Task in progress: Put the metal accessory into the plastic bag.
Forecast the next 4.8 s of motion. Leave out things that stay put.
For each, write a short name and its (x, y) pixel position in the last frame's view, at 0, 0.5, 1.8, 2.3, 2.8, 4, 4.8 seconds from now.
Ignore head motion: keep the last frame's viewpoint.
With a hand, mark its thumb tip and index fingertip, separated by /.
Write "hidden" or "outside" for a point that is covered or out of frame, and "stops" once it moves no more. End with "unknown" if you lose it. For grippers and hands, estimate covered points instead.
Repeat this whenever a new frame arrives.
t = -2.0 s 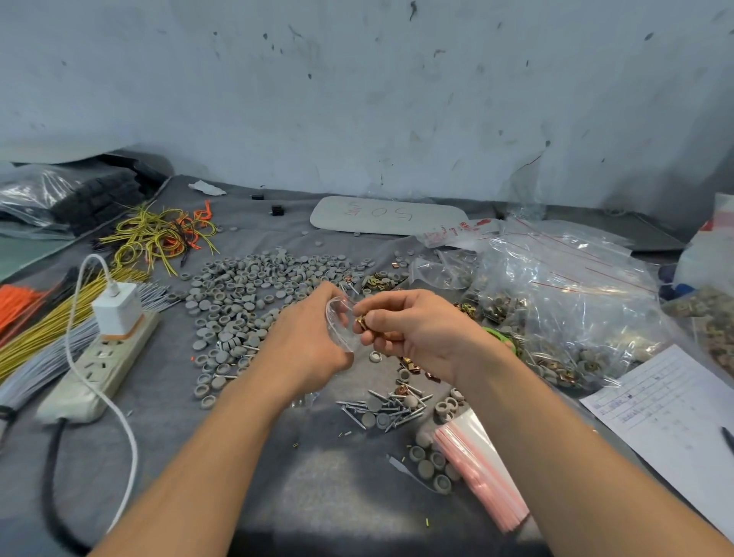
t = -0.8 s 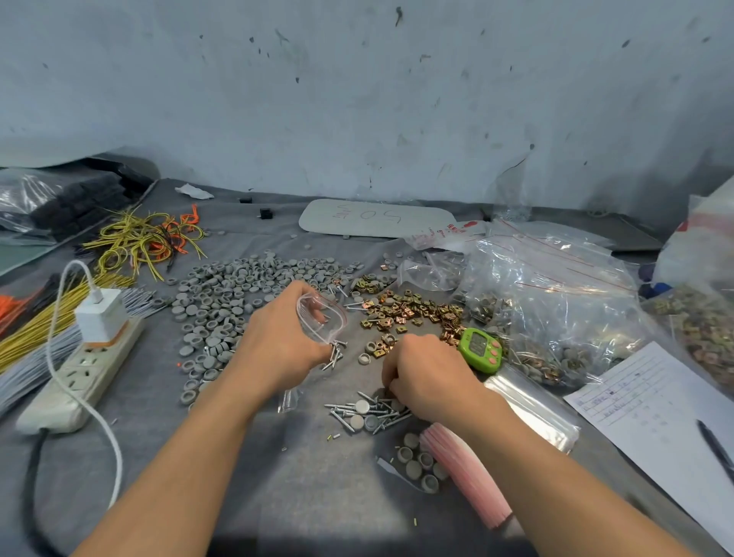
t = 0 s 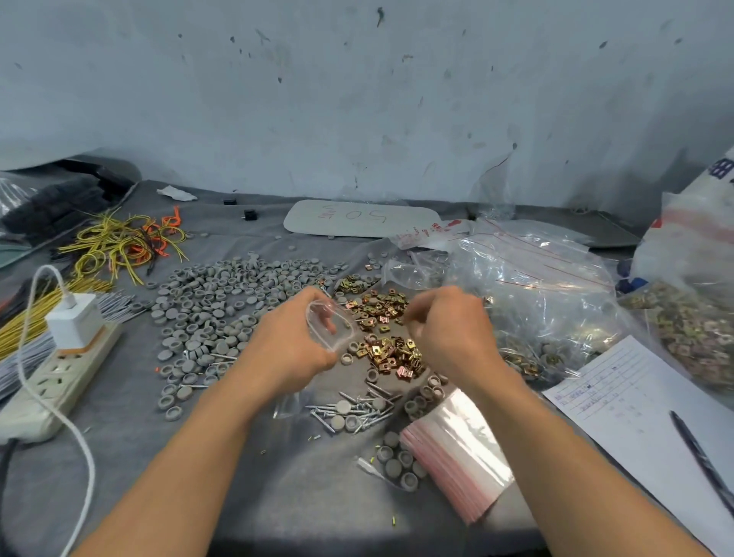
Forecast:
small clear zip bag: (327, 332) (337, 331) (340, 338) (338, 339) (322, 335) (326, 340) (305, 334)
left hand: (343, 359)/(338, 316) (346, 359)/(343, 314) (348, 364)/(348, 319) (344, 366)/(345, 321) (333, 353)/(327, 319) (323, 359)/(324, 322) (315, 353)/(310, 315)
right hand: (412, 323)/(398, 321) (415, 372)/(405, 372) (364, 335)/(361, 328) (366, 345)/(361, 328) (415, 361)/(401, 361) (331, 315)/(330, 310) (365, 344)/(357, 346)

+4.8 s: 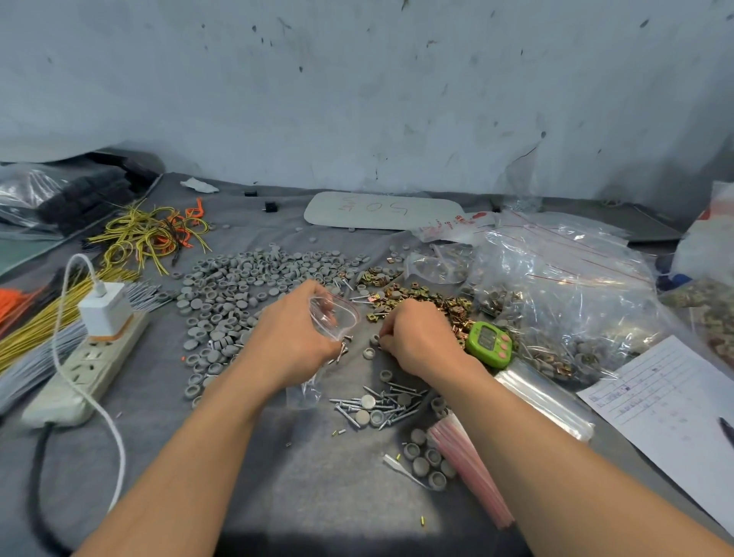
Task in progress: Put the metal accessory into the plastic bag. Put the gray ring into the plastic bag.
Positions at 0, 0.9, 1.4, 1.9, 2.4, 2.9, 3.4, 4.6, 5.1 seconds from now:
small clear zip bag: (329, 326) (336, 321) (334, 322) (337, 322) (361, 333) (346, 327) (346, 322) (330, 326) (237, 324)
brass metal clip: hidden hidden hidden (374, 300) (359, 314) hidden hidden hidden hidden
left hand: (339, 347)/(334, 307) (347, 343)/(340, 299) (345, 345)/(337, 306) (344, 345)/(338, 305) (369, 356)/(366, 314) (357, 352)/(351, 310) (350, 346)/(348, 304) (340, 350)/(333, 307) (263, 308)/(243, 273)
right hand: (388, 338)/(381, 339) (396, 317)/(383, 317) (390, 344)/(393, 344) (385, 303)/(377, 308) (366, 310)/(358, 319) (414, 358)/(410, 352) (422, 343)/(411, 343) (334, 308)/(334, 318) (300, 324)/(279, 329)

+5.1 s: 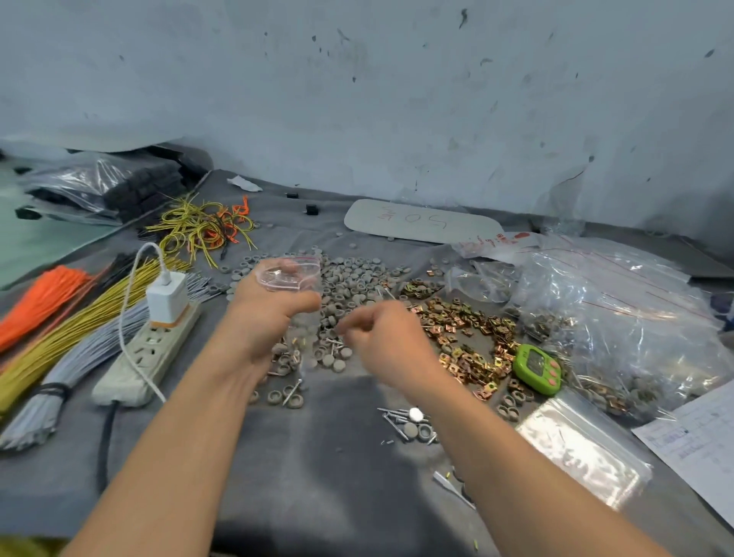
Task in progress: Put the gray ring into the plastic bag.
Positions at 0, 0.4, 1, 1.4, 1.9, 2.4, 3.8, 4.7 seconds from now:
small clear zip bag: (295, 324) (271, 328) (331, 322) (337, 319) (305, 338) (339, 317) (330, 310) (318, 307)
left hand: (321, 310)/(304, 275) (295, 310)/(287, 274) (353, 351)/(349, 315) (356, 347)/(354, 310) (326, 323)/(325, 291) (357, 345)/(355, 301) (343, 337)/(344, 299) (339, 333)/(333, 296)
right hand: (351, 330)/(332, 332) (360, 371)/(341, 370) (354, 303)/(345, 298) (360, 295)/(351, 285) (357, 376)/(356, 370) (343, 304)/(340, 303) (351, 278)/(344, 277) (332, 287)/(335, 282)

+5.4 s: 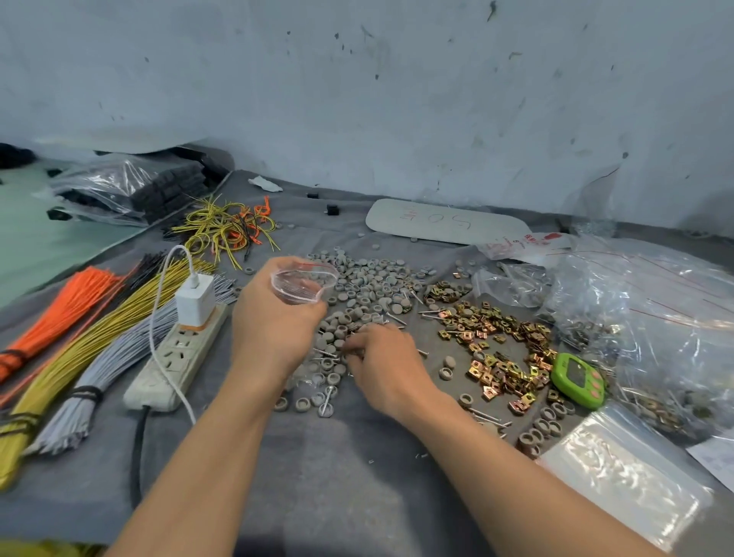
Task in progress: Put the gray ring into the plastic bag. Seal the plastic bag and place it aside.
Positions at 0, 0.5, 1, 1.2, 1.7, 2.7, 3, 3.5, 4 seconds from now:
small clear zip bag: (312, 339) (325, 349) (334, 314) (325, 348) (332, 312) (427, 315) (463, 359) (468, 363) (462, 365)
left hand: (327, 305)/(315, 269) (334, 321)/(327, 285) (354, 330)/(345, 298) (345, 320)/(329, 289) (350, 327)/(336, 293) (477, 336)/(423, 264) (440, 338)/(444, 317) (437, 335)/(436, 321) (438, 335)/(433, 331)
right hand: (348, 352)/(338, 348) (361, 337)/(365, 340) (377, 274)/(364, 278) (373, 331)/(363, 331) (372, 299)/(375, 309) (459, 307)/(454, 314) (493, 316)/(484, 305) (493, 318)/(494, 328) (483, 325)/(485, 331)

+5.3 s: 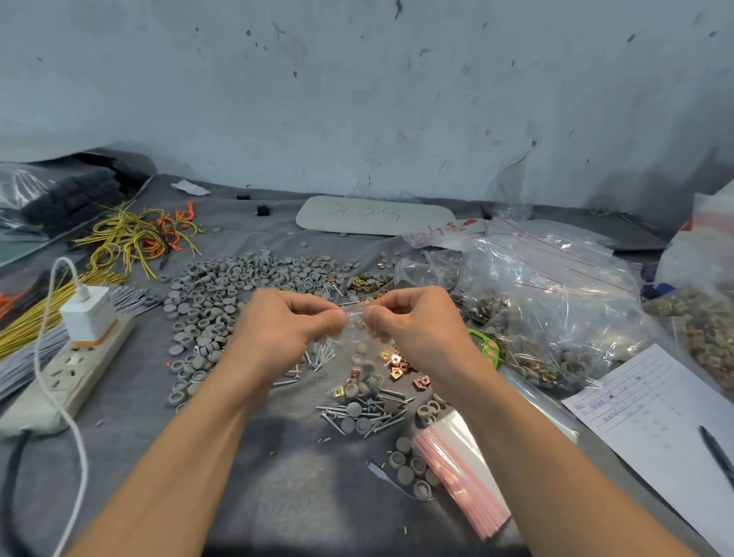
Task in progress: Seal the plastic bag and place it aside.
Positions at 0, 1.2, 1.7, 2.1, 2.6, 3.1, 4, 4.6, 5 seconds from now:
small clear zip bag: (359, 350) (358, 349) (362, 349) (367, 352) (369, 356) (373, 357) (377, 346) (375, 350) (403, 345)
left hand: (351, 318)/(347, 308) (327, 318)/(330, 320) (352, 316)/(350, 310) (357, 318)/(359, 318) (367, 316)/(367, 317) (373, 318)/(375, 320) (356, 314)/(355, 314) (336, 315)/(336, 322) (376, 311)/(375, 311)
right hand: (365, 311)/(364, 319) (380, 321)/(383, 326) (373, 316)/(371, 317) (373, 314)/(372, 321) (375, 322)/(373, 320) (377, 322)/(378, 324) (394, 311)/(394, 313) (403, 312)/(402, 318) (421, 298)/(415, 314)

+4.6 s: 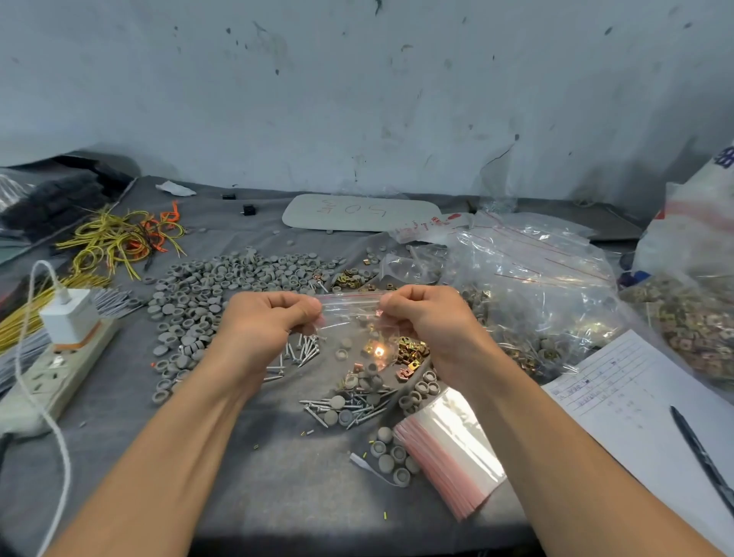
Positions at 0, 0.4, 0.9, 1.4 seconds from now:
small clear zip bag: (356, 342) (382, 337) (444, 317) (526, 318)
left hand: (317, 310)/(317, 317) (356, 305)/(355, 304) (429, 281)/(430, 282) (513, 287)/(515, 284)
right hand: (382, 304)/(381, 311) (399, 290)/(393, 306) (451, 301)/(446, 308) (548, 309)/(549, 291)

